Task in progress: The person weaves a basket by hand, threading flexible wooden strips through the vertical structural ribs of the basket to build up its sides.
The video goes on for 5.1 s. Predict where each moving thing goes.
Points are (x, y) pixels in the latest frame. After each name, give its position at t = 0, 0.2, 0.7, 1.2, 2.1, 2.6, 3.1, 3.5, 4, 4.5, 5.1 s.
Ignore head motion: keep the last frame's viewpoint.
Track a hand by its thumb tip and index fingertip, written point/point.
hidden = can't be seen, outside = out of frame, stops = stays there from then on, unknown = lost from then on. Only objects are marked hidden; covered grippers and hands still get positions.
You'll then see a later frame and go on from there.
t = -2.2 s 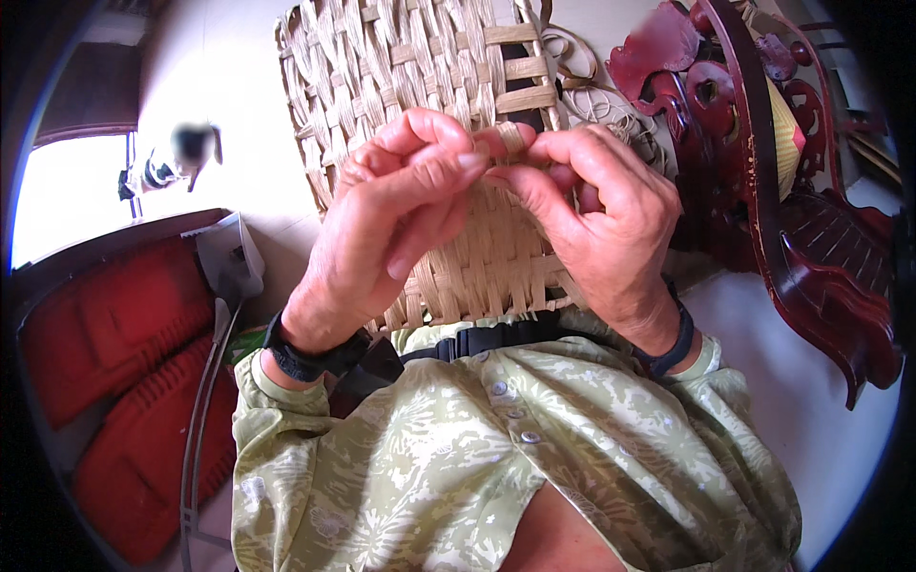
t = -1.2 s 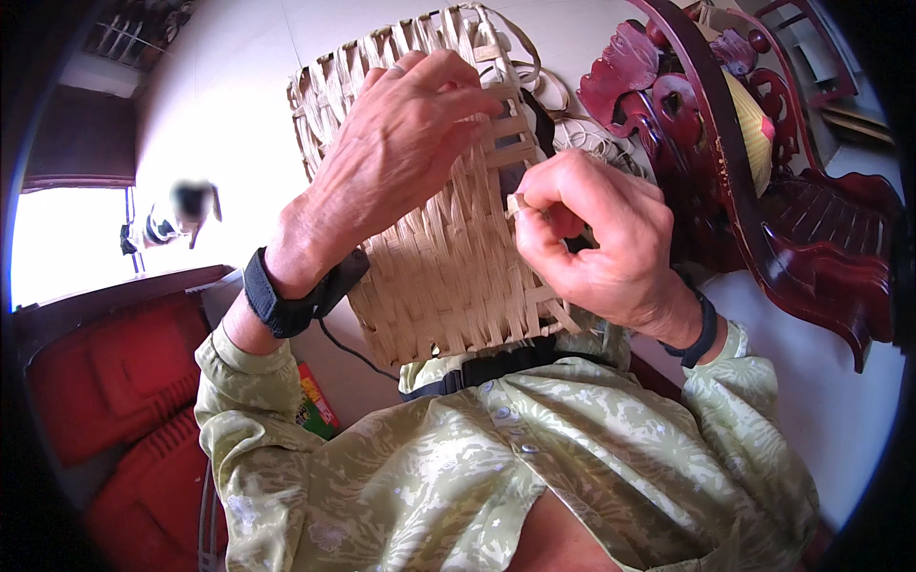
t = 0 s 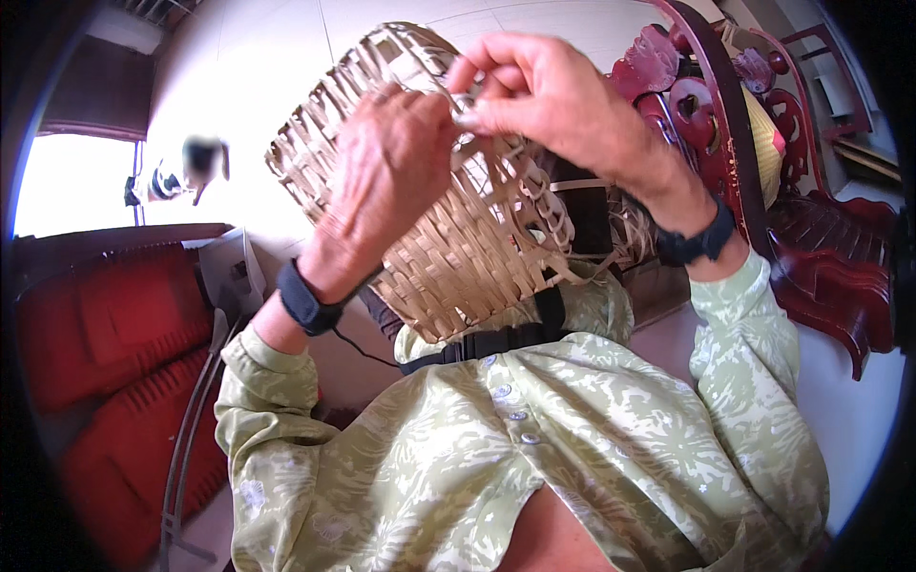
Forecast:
flexible tan weaving strip: (491, 154) (515, 176) (459, 112) (466, 102) (525, 170) (591, 189) (675, 148) (497, 115) (582, 139) (666, 159) (504, 139)
left hand: (448, 126)/(436, 126) (465, 149)/(454, 136) (472, 148)/(466, 132) (444, 121)/(460, 125) (477, 142)/(476, 131) (520, 165)/(516, 149) (498, 154)/(496, 141) (481, 148)/(473, 151) (489, 140)/(479, 143) (484, 146)/(474, 143) (483, 139)/(480, 117)
right hand: (466, 116)/(462, 97) (504, 98)/(490, 101) (491, 59)/(462, 65) (490, 170)/(504, 138) (509, 147)/(504, 137) unknown

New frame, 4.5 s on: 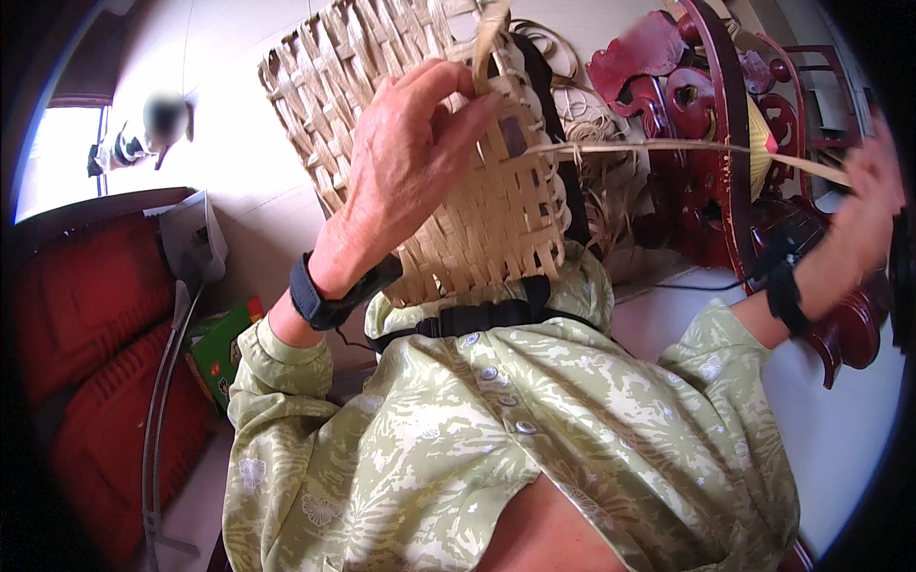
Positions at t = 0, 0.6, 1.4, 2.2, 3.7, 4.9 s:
woven basket: (425, 154) (423, 146) (426, 134) (422, 139) stops
flexible tan weaving strip: (673, 144) (510, 103) (506, 104) (525, 67) (508, 89) (649, 135)
left hand: (484, 109)/(471, 104) (484, 100)/(482, 76) (488, 78)/(486, 70) (493, 90)/(493, 63) (492, 81)/(487, 68) (477, 83)/(480, 82)
right hand: (836, 113)/(833, 106) (502, 88)/(522, 68) (525, 125)/(531, 111) (522, 72)/(525, 45) (530, 112)/(540, 105) (505, 91)/(519, 83)

